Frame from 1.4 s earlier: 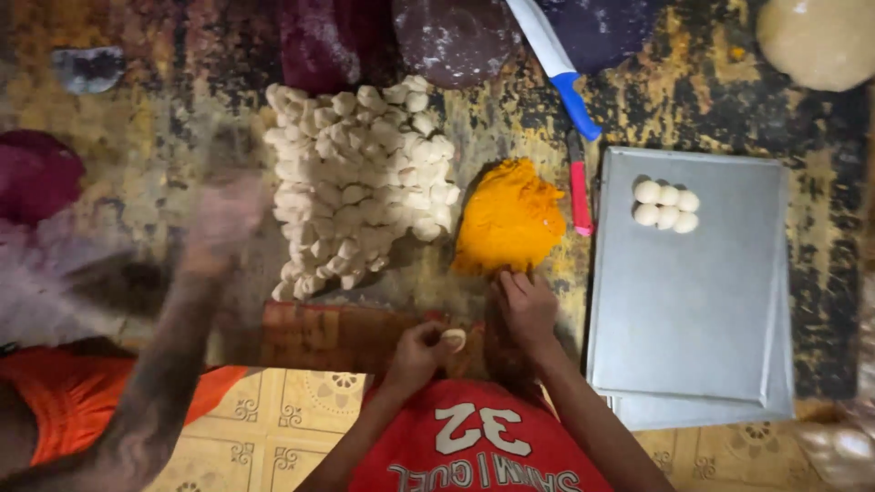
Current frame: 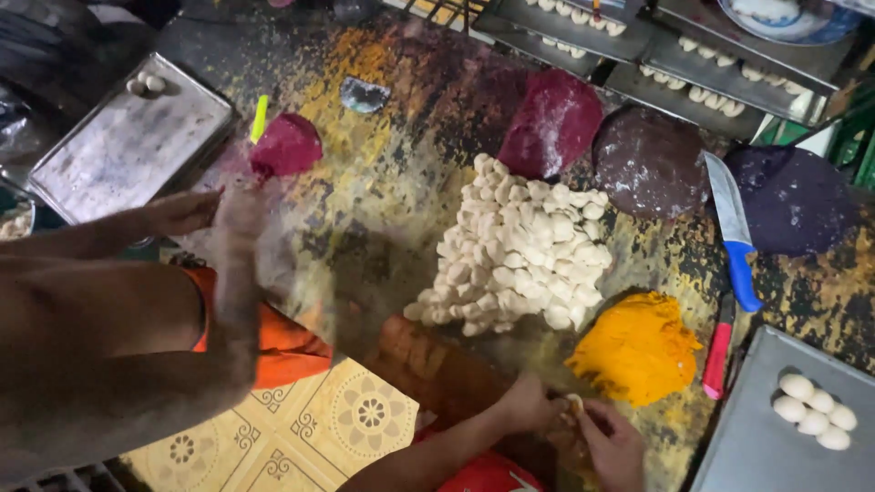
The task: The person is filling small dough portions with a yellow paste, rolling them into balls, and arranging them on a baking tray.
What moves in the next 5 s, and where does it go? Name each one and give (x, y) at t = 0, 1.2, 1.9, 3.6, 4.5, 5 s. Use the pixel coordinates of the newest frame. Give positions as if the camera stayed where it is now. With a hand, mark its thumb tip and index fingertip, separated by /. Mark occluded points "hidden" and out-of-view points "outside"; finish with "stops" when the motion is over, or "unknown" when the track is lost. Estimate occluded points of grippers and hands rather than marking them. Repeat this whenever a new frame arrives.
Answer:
small filled dough ball: (574, 405) hidden (657, 440) (854, 482) stops
small dough portion: hidden hidden hidden hidden (546, 425) (559, 394)
left hand: (562, 401)/(569, 404) (579, 443)/(598, 417) (628, 432)/(624, 411) (509, 341)/(510, 338) (552, 431)/(535, 430) (562, 393)/(561, 396)
right hand: (579, 410)/(577, 405) (580, 420)/(585, 415) (653, 444)/(658, 424) (667, 487)/(666, 476) (610, 400)/(612, 401) (558, 440)/(558, 399)

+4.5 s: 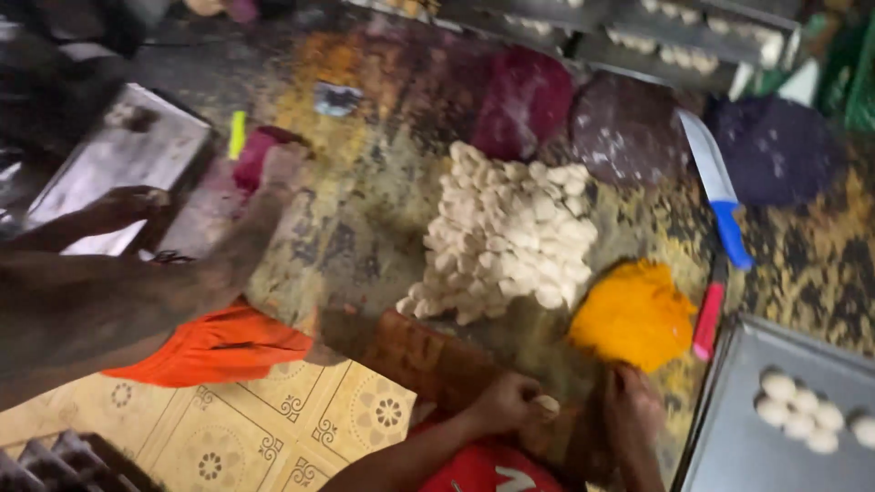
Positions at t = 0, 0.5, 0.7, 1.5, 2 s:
small dough portion: (545, 406) (557, 373) (556, 391) (563, 395) (569, 416)
left hand: (551, 411)/(535, 412) (560, 373)/(559, 375) (552, 398)/(553, 395) (559, 387)/(569, 389) (567, 411)/(579, 406)
right hand: (609, 375)/(611, 375) (561, 420)/(558, 379) (571, 400)/(579, 389) (577, 406)/(572, 386) (572, 417)/(572, 408)

